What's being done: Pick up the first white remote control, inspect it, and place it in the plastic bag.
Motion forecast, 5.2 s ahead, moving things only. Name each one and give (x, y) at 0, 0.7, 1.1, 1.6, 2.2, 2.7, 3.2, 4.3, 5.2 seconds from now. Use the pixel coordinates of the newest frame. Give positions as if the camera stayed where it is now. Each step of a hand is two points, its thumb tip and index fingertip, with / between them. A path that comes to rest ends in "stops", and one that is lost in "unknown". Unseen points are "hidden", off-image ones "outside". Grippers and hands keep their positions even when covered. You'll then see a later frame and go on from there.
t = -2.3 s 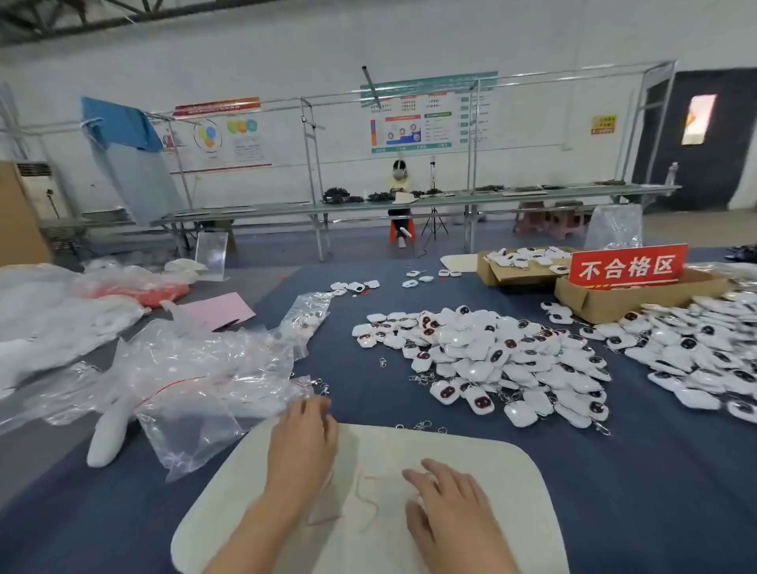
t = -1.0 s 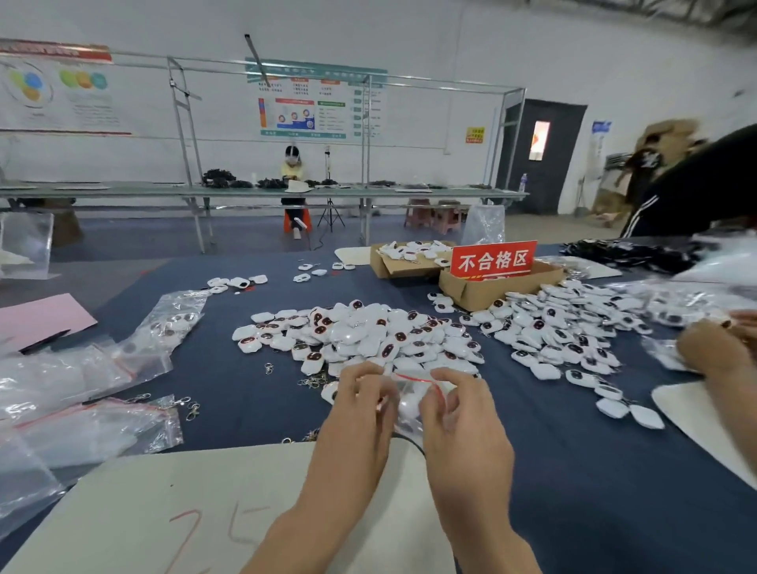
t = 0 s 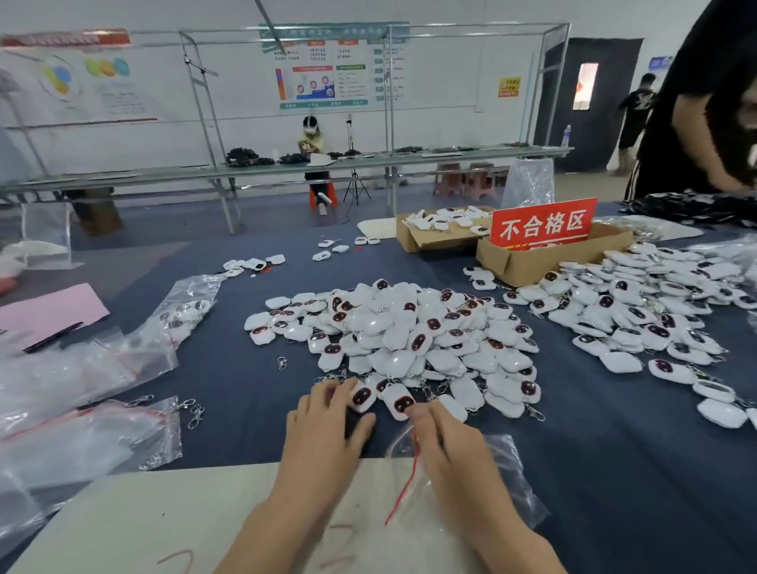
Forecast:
clear zip bag with red seal: (464, 483) (411, 477) stops
white remote with keychain clip: (362, 396) (349, 403) (362, 398) (358, 415) (368, 412) (364, 411) stops
left hand: (369, 410)/(359, 378) (325, 391)/(353, 410) (343, 397)/(347, 392) (349, 402)/(361, 406) (363, 414)/(372, 402) (362, 417)/(365, 399) (355, 407)/(357, 390) (338, 402)/(353, 398) (355, 407)/(362, 394)
right hand: (416, 408)/(404, 419) (377, 414)/(368, 392) (361, 404)/(345, 400) (362, 407)/(346, 409) (371, 399)/(361, 410) (370, 402)/(356, 418) (371, 403)/(365, 391) (366, 404)/(361, 392) (361, 411)/(359, 401)

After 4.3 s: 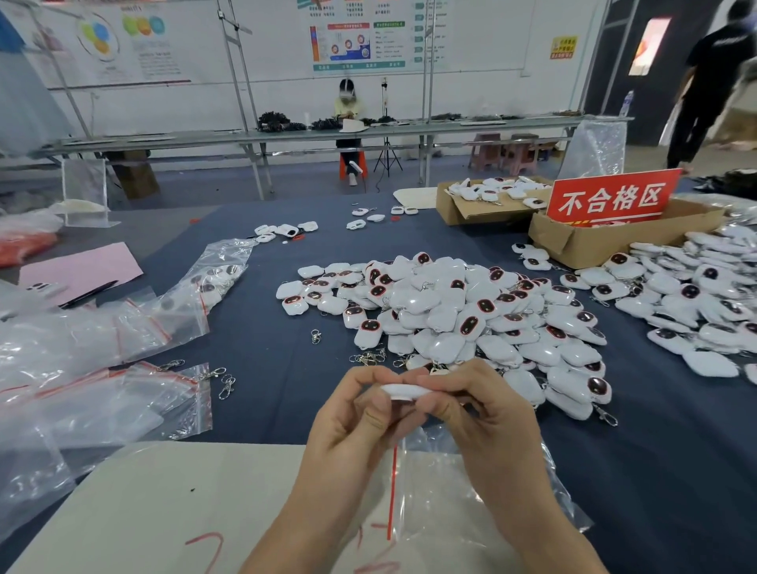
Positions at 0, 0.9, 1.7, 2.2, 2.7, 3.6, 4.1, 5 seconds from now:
clear zip bag with red seal: (475, 485) (475, 485) (475, 485) (475, 485) (475, 485) (488, 492) (509, 491) (501, 493)
white remote with keychain clip: (406, 392) (405, 395) (406, 397) (414, 398) (401, 390) (404, 474) (473, 508) (476, 528)
left hand: (387, 390)/(405, 386) (404, 396)/(412, 381) (402, 391)/(408, 373) (411, 385)/(407, 384) (377, 374)/(395, 368) (390, 436)/(387, 448) (438, 458)/(447, 458) (445, 390)/(428, 368)
right hand: (421, 395)/(416, 382) (410, 400)/(411, 390) (412, 393)/(429, 361) (417, 392)/(437, 378) (404, 399)/(397, 386) (402, 415)/(397, 390) (431, 386)/(429, 377) (463, 391)/(452, 362)

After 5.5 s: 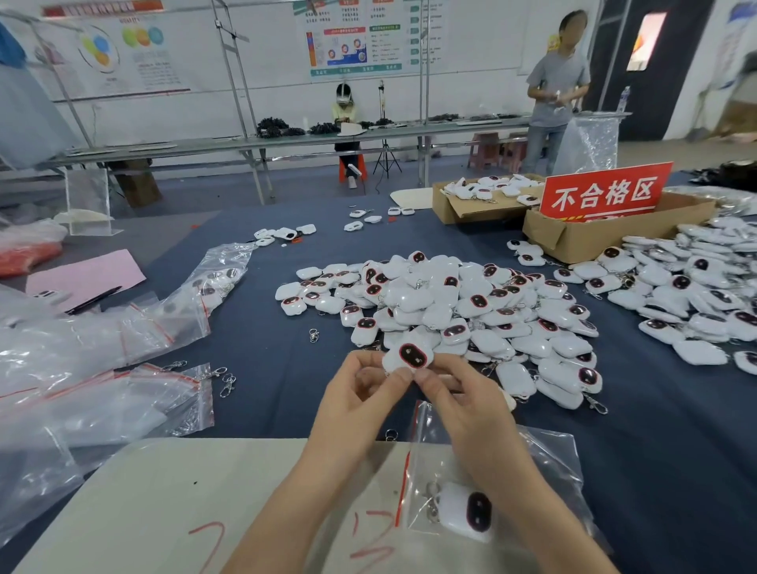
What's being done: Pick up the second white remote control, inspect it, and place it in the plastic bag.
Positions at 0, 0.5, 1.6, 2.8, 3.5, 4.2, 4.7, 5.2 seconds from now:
white remote with keychain clip: (408, 356) (396, 381) (399, 384) (407, 387) (405, 387) (405, 384) (398, 379) (400, 380)
left hand: (408, 371)/(399, 370) (389, 378)/(398, 374) (398, 390)/(404, 371) (395, 379)/(402, 378) (386, 371)/(410, 380) (392, 377)/(407, 371) (392, 395)/(390, 341) (392, 384)/(396, 375)
right hand: (416, 370)/(406, 363) (405, 380)/(393, 367) (404, 389)/(399, 379) (414, 378)/(420, 380) (417, 380)/(408, 379) (413, 389)/(410, 379) (409, 385)/(413, 357) (404, 389)/(408, 372)

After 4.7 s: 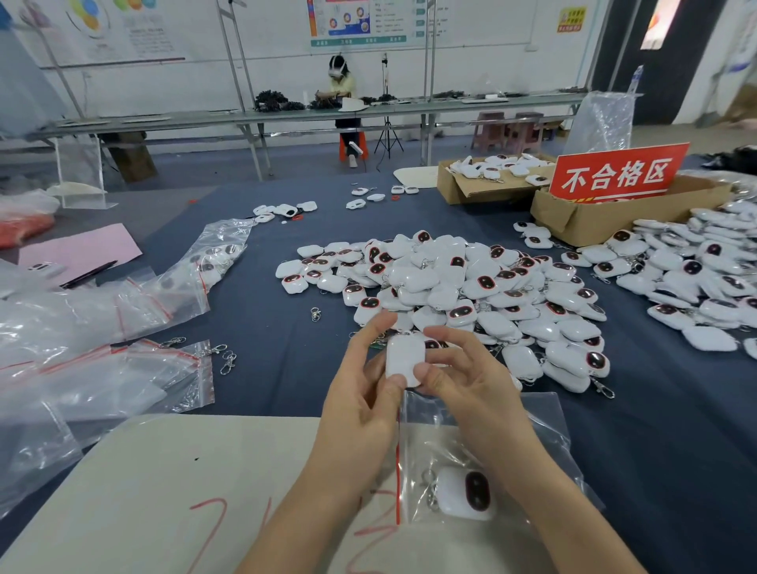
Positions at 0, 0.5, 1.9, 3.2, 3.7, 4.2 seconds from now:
clear zip bag with red seal: (487, 458) (487, 458) (487, 458) (512, 452) (513, 463) (513, 463)
white remote with keychain clip: (405, 359) (409, 359) (355, 395) (468, 457) (483, 461) (483, 461)
left hand: (398, 375)/(397, 320) (398, 364)/(404, 354) (364, 402)/(367, 390) (427, 462)/(452, 449) (387, 374)/(403, 367) (417, 368)/(420, 361)
right hand: (415, 365)/(420, 336) (412, 369)/(416, 351) (411, 377)/(397, 368) (424, 376)/(404, 373) (465, 340)/(448, 331) (444, 351)/(437, 342)

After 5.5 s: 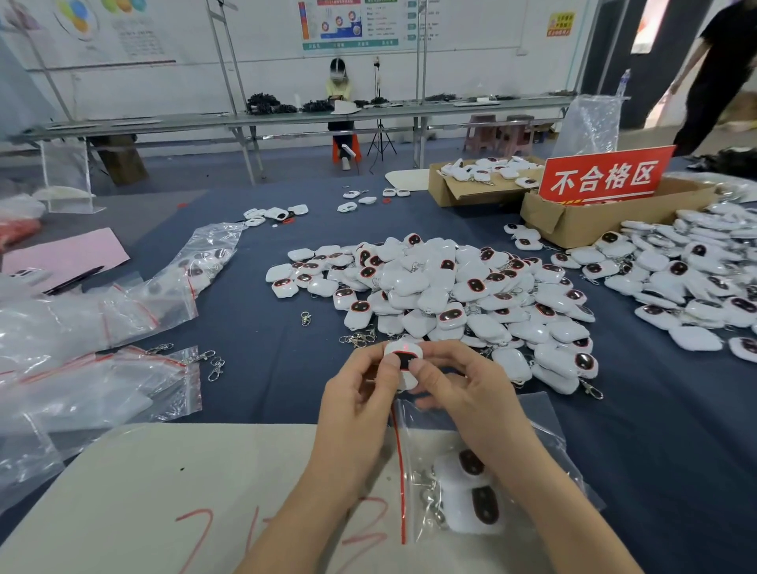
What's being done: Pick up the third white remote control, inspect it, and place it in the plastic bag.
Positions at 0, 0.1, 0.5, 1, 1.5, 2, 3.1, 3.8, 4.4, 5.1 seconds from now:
white remote with keychain clip: (402, 362) (402, 362) (408, 361) (408, 358) (413, 360) (411, 356) (394, 361) (407, 362) (414, 348) (341, 424)
left hand: (391, 356)/(411, 347) (391, 356)/(411, 347) (395, 358)/(414, 347) (405, 366)/(420, 339) (415, 367)/(418, 348) (408, 363)/(414, 341) (383, 351)/(403, 341) (388, 347)/(407, 350) (393, 355)/(401, 337) (322, 413)/(331, 407)
right hand: (411, 363)/(409, 352) (411, 364)/(410, 354) (417, 358)/(416, 351) (421, 355)/(417, 342) (424, 358)/(416, 348) (419, 364)/(419, 347) (398, 377)/(396, 340) (420, 369)/(424, 364) (435, 351)/(425, 343) (398, 388)/(388, 384)

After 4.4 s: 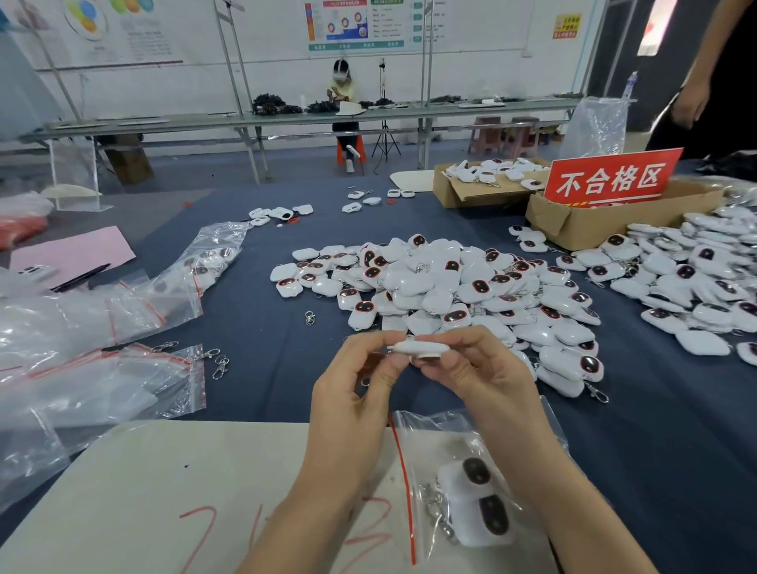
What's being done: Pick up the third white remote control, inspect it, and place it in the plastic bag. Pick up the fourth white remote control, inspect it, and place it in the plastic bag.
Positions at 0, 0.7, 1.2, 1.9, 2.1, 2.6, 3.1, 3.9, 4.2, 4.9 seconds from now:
clear zip bag with red seal: (491, 480) (491, 480) (494, 491) (469, 476) stops
white remote with keychain clip: (419, 348) (344, 423) (399, 455) (442, 432) stops
white remote with keychain clip: hidden (421, 351) (421, 351) (421, 351) (420, 350) (418, 366) (409, 366) (414, 367) (409, 366) (409, 361)
left hand: (398, 355)/(406, 337) (326, 412)/(335, 407) (385, 444)/(387, 445) (383, 381)/(394, 367) (435, 349)/(401, 358) (408, 365)/(409, 330) (403, 361)/(417, 347) (414, 376)/(423, 346) (412, 376)/(422, 350) (398, 356)/(408, 344)
right hand: (440, 351)/(430, 343) (402, 388)/(392, 384) (401, 402)/(402, 414) (448, 344)/(438, 331) (462, 347)/(455, 334) (425, 363)/(417, 344) (421, 362)/(416, 352) (422, 359)/(417, 355) (422, 360)/(413, 358) (408, 375)/(403, 351)

